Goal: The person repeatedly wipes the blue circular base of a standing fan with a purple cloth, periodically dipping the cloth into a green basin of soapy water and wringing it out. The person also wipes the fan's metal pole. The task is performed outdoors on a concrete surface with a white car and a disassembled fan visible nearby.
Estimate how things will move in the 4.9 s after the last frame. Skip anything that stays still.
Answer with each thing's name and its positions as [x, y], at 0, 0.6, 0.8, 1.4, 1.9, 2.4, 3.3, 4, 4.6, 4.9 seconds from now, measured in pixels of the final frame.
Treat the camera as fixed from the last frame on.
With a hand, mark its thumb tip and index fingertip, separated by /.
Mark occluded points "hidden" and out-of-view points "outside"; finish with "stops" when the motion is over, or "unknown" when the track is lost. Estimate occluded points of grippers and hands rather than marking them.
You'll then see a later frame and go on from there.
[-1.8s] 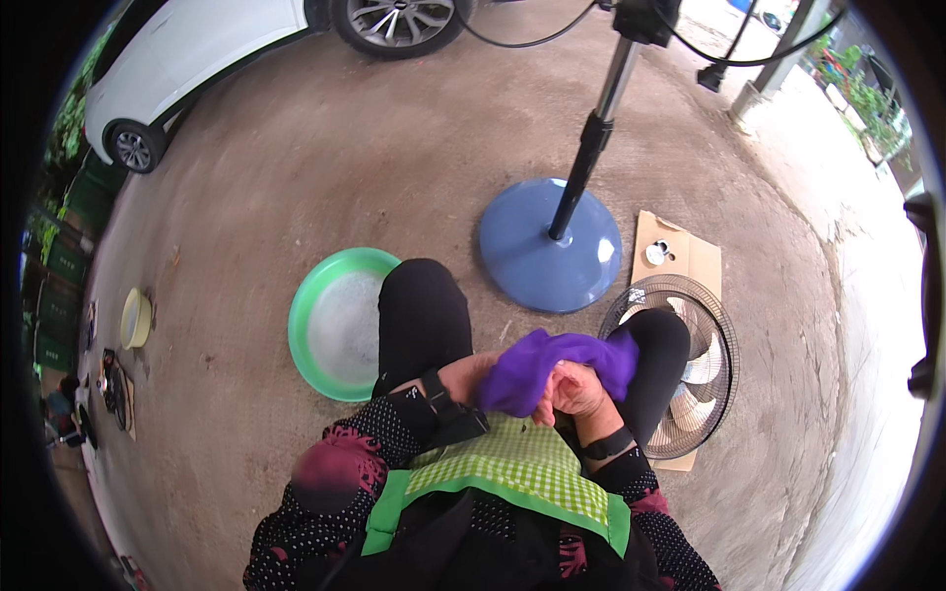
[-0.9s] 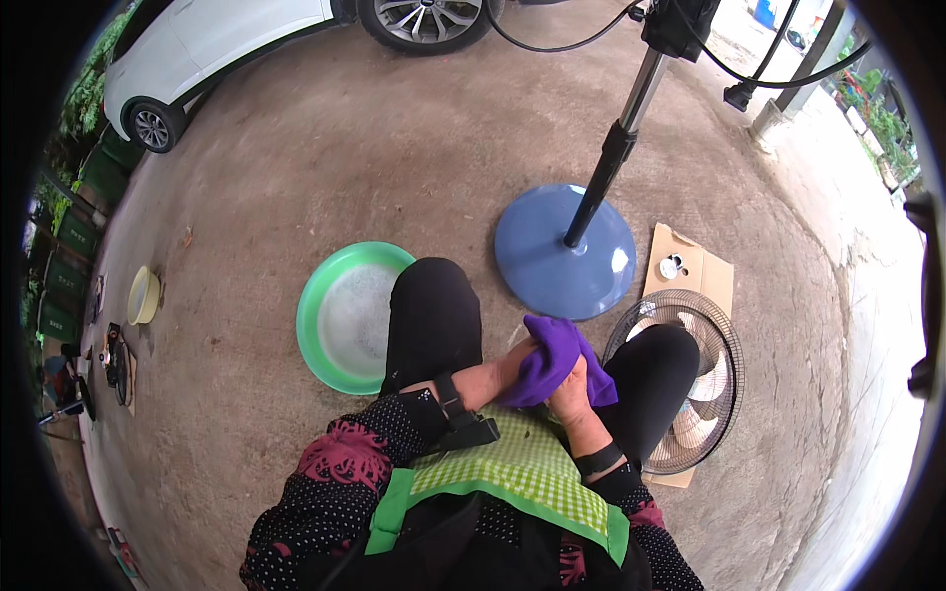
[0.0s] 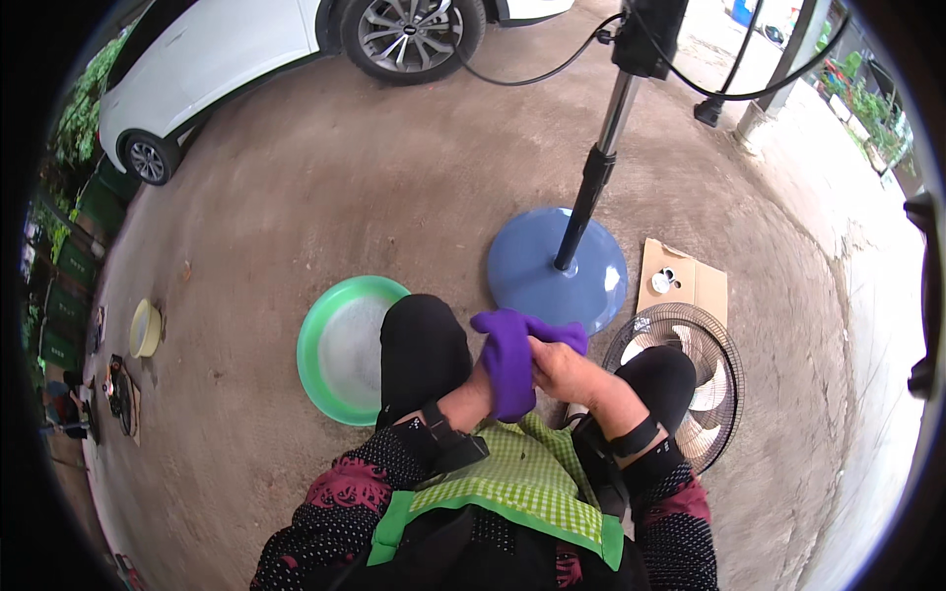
purple cloth: [514, 352] [567, 126] [629, 120] [608, 142] [600, 176] [588, 191] [601, 165] [576, 217] [563, 251] [561, 261]
left hand: [535, 337]/[542, 333] [582, 100]/[584, 95] [634, 80]/[629, 72] [620, 107]/[617, 93] [616, 151]/[607, 137] [606, 163]/[592, 155] [608, 126]/[601, 112] [592, 199]/[584, 193] [579, 244]/[574, 234] [572, 251]/[570, 249]
right hand: [527, 367]/[514, 347] [597, 247]/[594, 246] [588, 255]/[585, 252] [597, 255]/[594, 252] [598, 261]/[595, 257] [597, 266]/[594, 262] [601, 283]/[602, 277] [593, 292]/[596, 284] [592, 320]/[592, 311] [593, 324]/[594, 318]

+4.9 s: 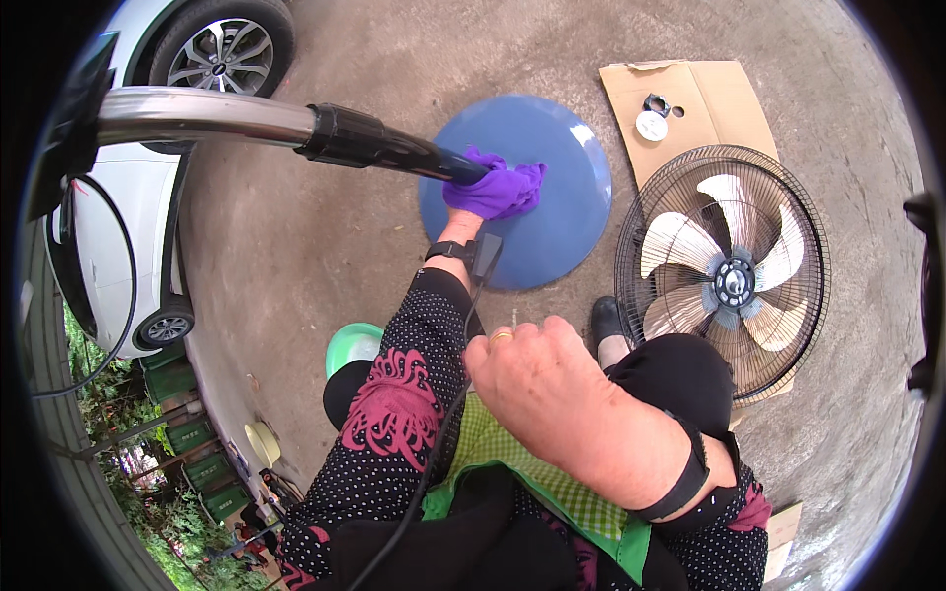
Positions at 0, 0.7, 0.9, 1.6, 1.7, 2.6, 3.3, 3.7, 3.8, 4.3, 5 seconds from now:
purple cloth: [497, 188] [524, 233] [537, 209] [583, 188] [579, 213] [467, 164] [493, 109] [442, 147] [444, 174] [525, 229] [428, 166]
left hand: [500, 167]/[499, 163] [539, 225]/[541, 199] [554, 211]/[556, 187] [592, 218]/[600, 190] [582, 245]/[599, 221] [475, 163]/[484, 157] [501, 114]/[507, 94] [460, 152]/[463, 134] [461, 187]/[459, 174] [543, 244]/[530, 218] [450, 157]/[423, 130]
right hand: [507, 376]/[504, 365] [518, 388]/[515, 375] [526, 390]/[525, 378] [528, 378]/[533, 370] [523, 379]/[529, 370] [532, 371]/[521, 319] [517, 335]/[506, 293] [522, 360]/[513, 319] [525, 375]/[524, 349] [513, 404]/[511, 382] [521, 398]/[518, 385]

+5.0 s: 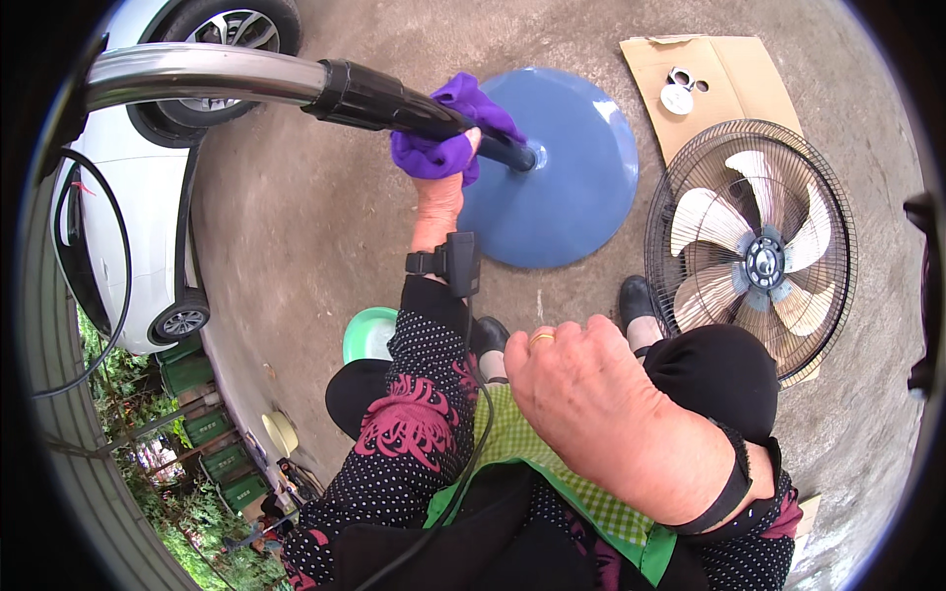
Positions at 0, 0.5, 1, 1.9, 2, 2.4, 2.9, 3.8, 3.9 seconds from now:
purple cloth: [448, 136] [499, 168] [565, 173] [571, 179] [564, 191] [484, 183] [507, 190] [602, 159] [601, 166]
left hand: [471, 127]/[441, 99] [529, 161]/[508, 135] [566, 190]/[563, 160] [561, 214]/[570, 189] [554, 226]/[563, 202] [485, 189]/[488, 161] [558, 213]/[516, 177] [623, 203]/[633, 172] [617, 215]/[632, 186]
right hand: [555, 383]/[553, 369] [535, 393]/[537, 360] [549, 383]/[550, 363] [552, 377]/[557, 357] [548, 384]/[553, 358] [554, 373]/[558, 351] [530, 373]/[526, 329] [541, 384]/[538, 334] [537, 377]/[535, 330]

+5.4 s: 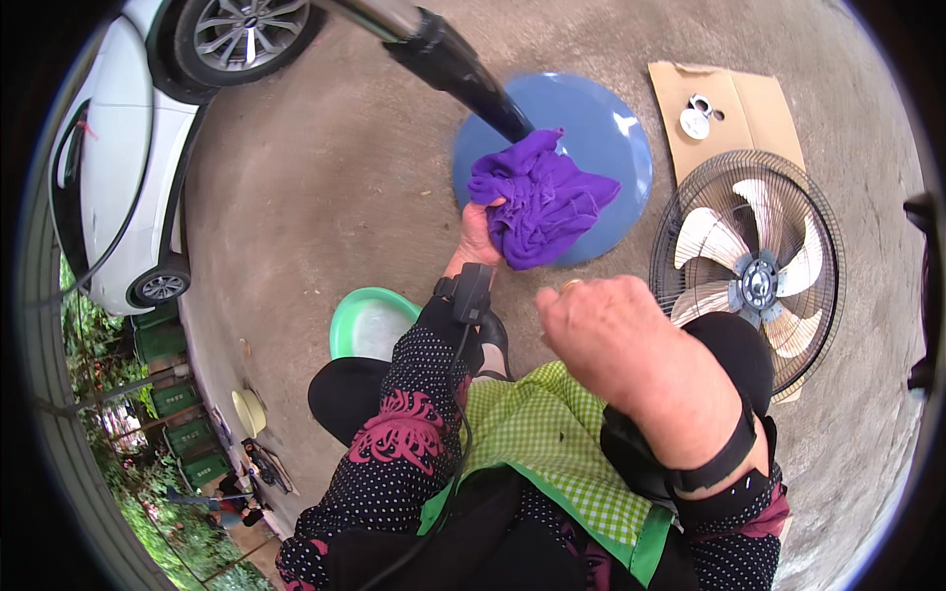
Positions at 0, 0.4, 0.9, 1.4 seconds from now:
purple cloth: [538, 199] [456, 212] [499, 232] [481, 206]
left hand: [501, 192]/[522, 171] [363, 208]/[421, 162] [516, 255]/[517, 197] [534, 347]/[459, 183]
right hand: [560, 334]/[565, 316] [568, 293]/[571, 263] [526, 267]/[528, 241] [527, 287]/[508, 193]

